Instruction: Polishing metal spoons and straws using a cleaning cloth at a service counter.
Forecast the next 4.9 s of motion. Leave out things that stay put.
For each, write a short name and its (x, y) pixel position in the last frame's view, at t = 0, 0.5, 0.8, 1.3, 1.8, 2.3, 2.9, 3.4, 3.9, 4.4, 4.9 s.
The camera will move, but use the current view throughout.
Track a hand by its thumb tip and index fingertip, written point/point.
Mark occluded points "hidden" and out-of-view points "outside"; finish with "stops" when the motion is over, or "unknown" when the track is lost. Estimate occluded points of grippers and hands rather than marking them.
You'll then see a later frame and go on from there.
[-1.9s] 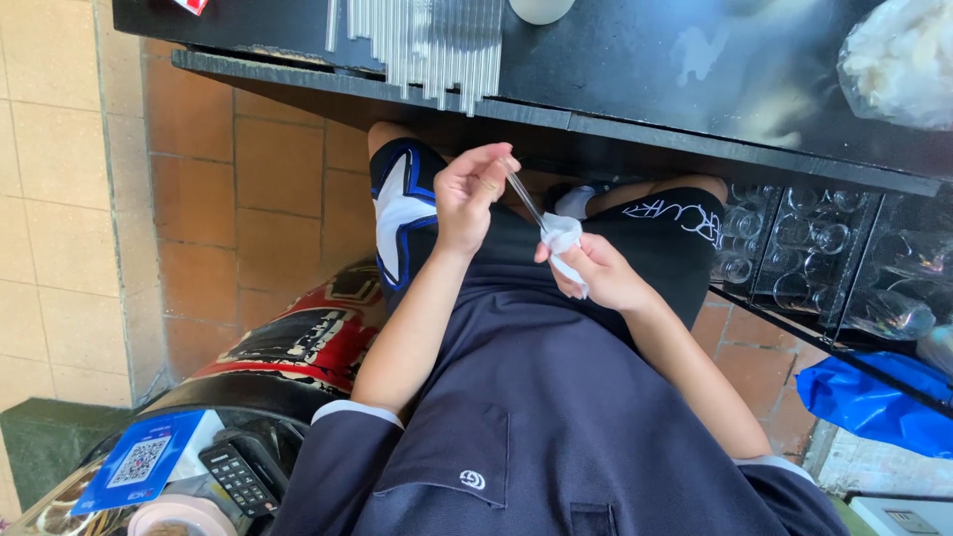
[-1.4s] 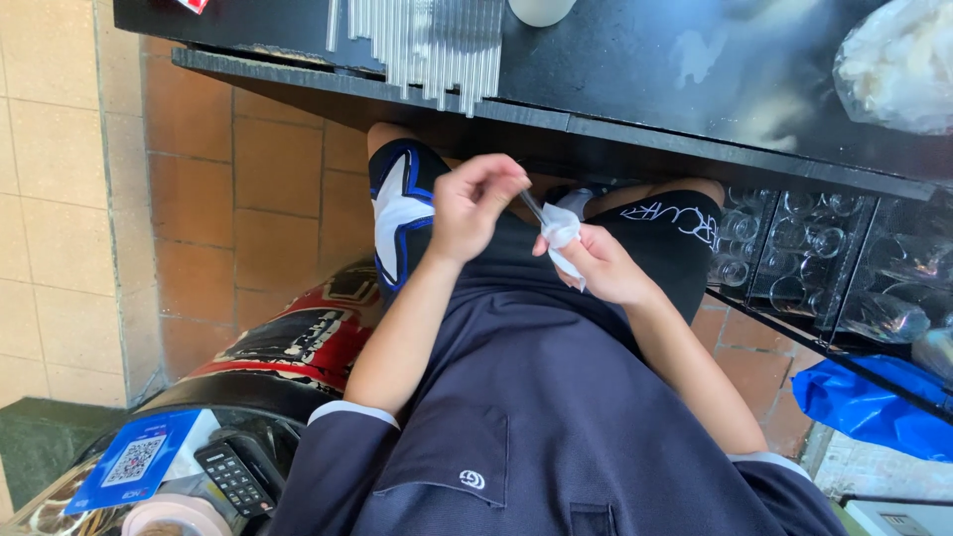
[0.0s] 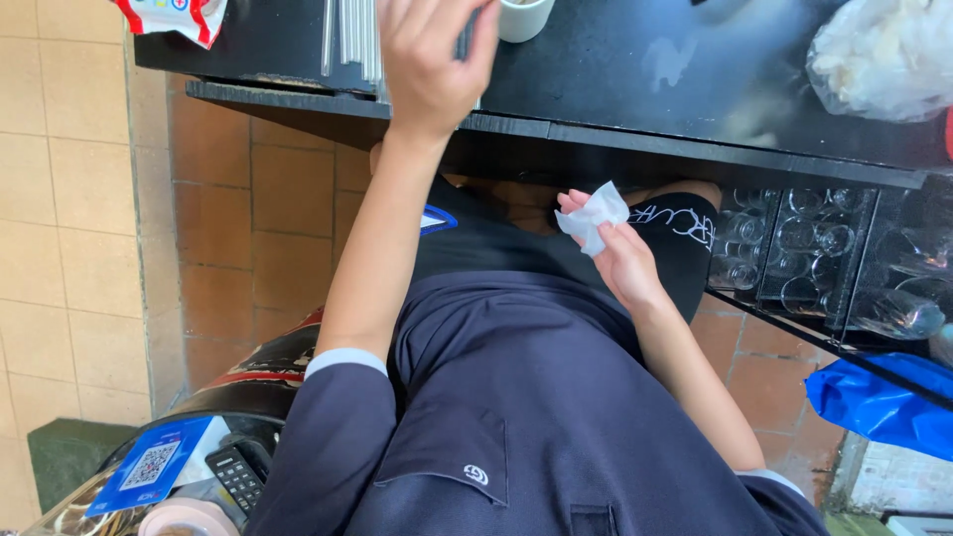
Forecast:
white cleaning cloth: (593, 217) (608, 219) (615, 208) (637, 189) (584, 203) (601, 196) (590, 195) (578, 208) (558, 227) (566, 226) (543, 235)
clear glass straw: hidden hidden (619, 58) (629, 190) (601, 192) (601, 199) (594, 190) (570, 190) (534, 233) (551, 224) (548, 226)
right hand: (606, 217)/(576, 194) (622, 218)/(590, 191) (631, 212)/(605, 170) (642, 185)/(623, 155) (578, 205)/(555, 199) (608, 194)/(588, 196) (591, 195)/(573, 181) (578, 213)/(572, 196) (565, 224)/(553, 239) (569, 225)/(557, 220) (547, 225)/(545, 230)

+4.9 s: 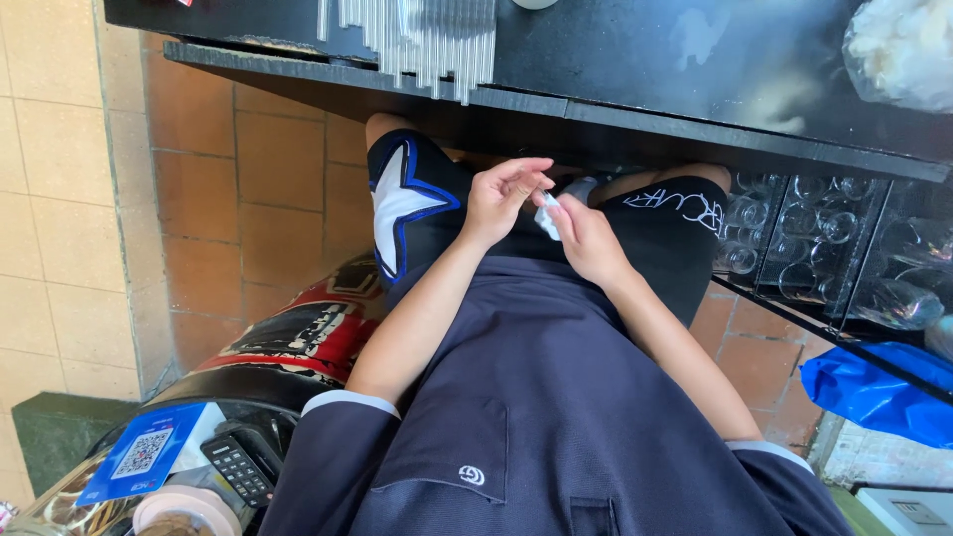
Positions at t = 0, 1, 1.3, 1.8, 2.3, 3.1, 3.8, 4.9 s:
white cleaning cloth: (548, 217) (552, 221) (561, 213) (560, 218) (561, 221) (558, 213) (593, 221) (595, 185)
clear glass straw: (554, 208) (545, 197) (569, 215) (561, 200) (549, 192) (566, 205) (552, 185) (626, 166)
left hand: (536, 178)/(546, 165) (515, 158)/(523, 149) (545, 183)/(554, 173) (529, 164)/(540, 157) (512, 153)/(522, 147) (547, 178)/(551, 177) (502, 149)/(508, 182) (590, 219)/(585, 212)
right hand: (553, 208)/(550, 213) (556, 209)/(554, 224) (565, 204)/(553, 219) (561, 206)/(549, 227) (562, 206)/(548, 222) (561, 205)/(548, 220) (599, 212)/(582, 225) (616, 176)/(596, 173)

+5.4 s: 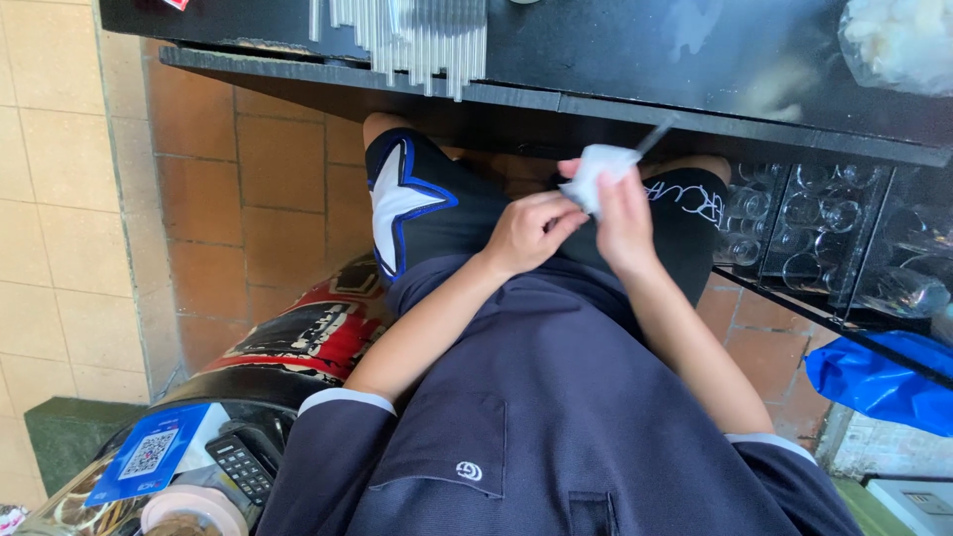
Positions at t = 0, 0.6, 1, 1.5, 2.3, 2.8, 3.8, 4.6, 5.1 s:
white cleaning cloth: (599, 176) (592, 197) (541, 225) (544, 214) (549, 224) (552, 234) (556, 246) (566, 255) (556, 255)
clear glass straw: (618, 170) (586, 174) (534, 201) (550, 213) (551, 210) (537, 202) (554, 224) (536, 224) (540, 229)
left hand: (582, 220)/(577, 214) (520, 165)/(540, 180) (510, 161)/(517, 138) (546, 191)/(551, 181) (535, 184)/(536, 172) (504, 163)/(512, 147) (536, 207)/(520, 196) (499, 193)/(475, 190) (526, 209)/(496, 208)
right hand: (624, 169)/(602, 156) (607, 187)/(583, 195) (544, 220)/(530, 212) (551, 202)/(539, 211) (549, 212)/(532, 224) (553, 217)/(535, 232) (561, 233)/(546, 242) (565, 240)/(553, 261) (559, 240)/(542, 254)

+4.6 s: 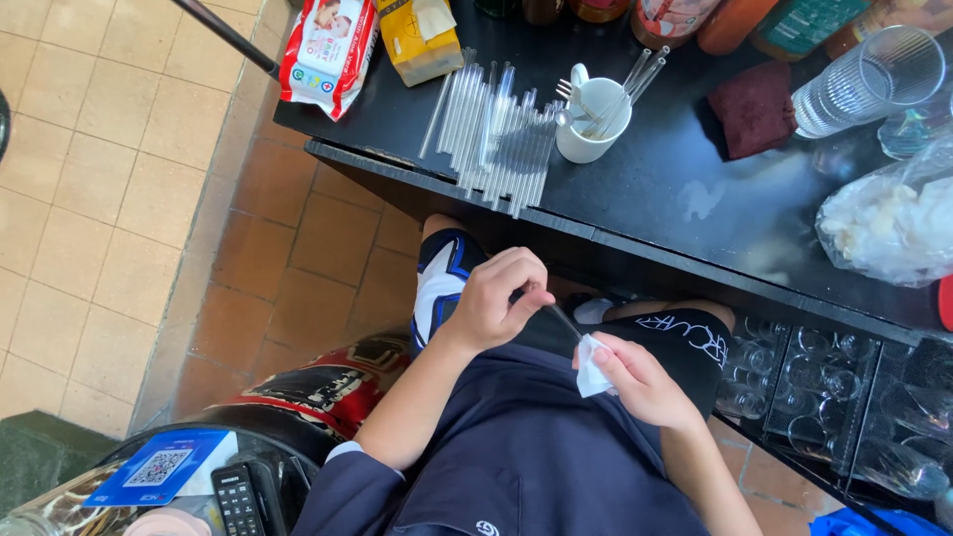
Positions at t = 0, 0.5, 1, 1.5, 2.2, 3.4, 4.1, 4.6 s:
white cleaning cloth: (593, 366) (585, 364) (578, 372) (582, 380) (661, 345) (757, 314) (729, 308) (715, 311)
clear glass straw: (576, 332) (578, 338) (589, 349) (630, 354) (693, 363) (687, 335) (673, 333) (664, 336)
left hand: (560, 300)/(537, 294) (576, 317)/(551, 311) (593, 347)/(562, 336) (588, 341)/(565, 331) (629, 352)/(621, 340) (622, 364)/(601, 355) stops
right hand: (594, 353)/(579, 370) (590, 352)/(572, 361) (585, 357)/(567, 352) (587, 358)/(570, 371) (676, 346)/(663, 301) (769, 314)/(743, 308) (759, 308)/(722, 294) (731, 314)/(701, 297)

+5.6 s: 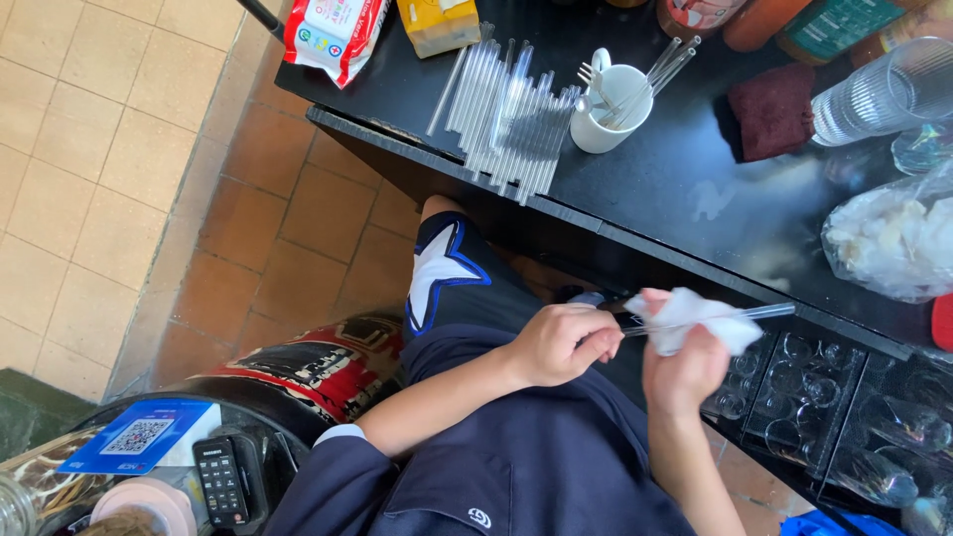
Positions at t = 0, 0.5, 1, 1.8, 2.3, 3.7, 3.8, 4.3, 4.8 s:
white cleaning cloth: (692, 320) (716, 313) (612, 347) (610, 345) (648, 328) (637, 323) (647, 318) (648, 332) (636, 302)
clear glass straw: (700, 322) (695, 319) (606, 313) (585, 308) (447, 99) hidden hidden hidden hidden
clear glass straw: hidden hidden hidden hidden hidden hidden hidden (672, 81) (613, 266)
left hand: (614, 334)/(608, 346) (626, 347)/(618, 347) (593, 282)/(614, 249) (550, 263)/(549, 258) (440, 138)/(428, 145) (482, 122)/(481, 98) (537, 117)/(538, 93) (695, 56)/(690, 41) (578, 265)/(570, 264)
right hand: (705, 324)/(675, 305) (735, 314)/(701, 301) (616, 340)/(588, 343) (612, 345)/(594, 344) (658, 323)/(635, 313) (650, 325)/(628, 309) (659, 323)/(638, 305) (667, 335)/(645, 316) (661, 314)/(648, 275)

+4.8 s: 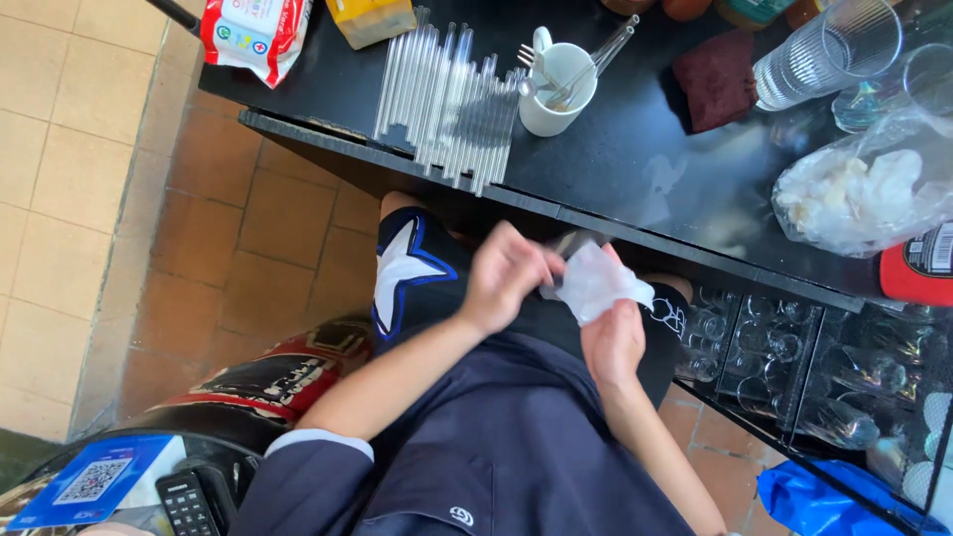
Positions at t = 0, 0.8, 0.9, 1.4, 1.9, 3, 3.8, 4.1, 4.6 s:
white cleaning cloth: (599, 283) (565, 290) (577, 290) (571, 287) (605, 277) (646, 265) (595, 276) (579, 283) (546, 312)
clear glass straw: (569, 250) (576, 284) (589, 287) (581, 285) (599, 274) (599, 279) (591, 277) (604, 269) (540, 289)
left hand: (534, 253)/(527, 254) (547, 301)/(555, 297) (556, 305)/(563, 299) (550, 306)/(552, 298) (546, 289)/(550, 296) (550, 292)/(552, 298) (549, 291)/(546, 298) (548, 287)/(551, 287) (521, 264)/(538, 258)
right hand: (623, 292)/(608, 254) (565, 283)/(556, 291) (589, 274)/(575, 286) (567, 276)/(564, 264) (611, 267)/(586, 260) (647, 256)/(647, 253) (599, 269)/(602, 265) (580, 281)/(569, 273) (549, 310)/(538, 313)

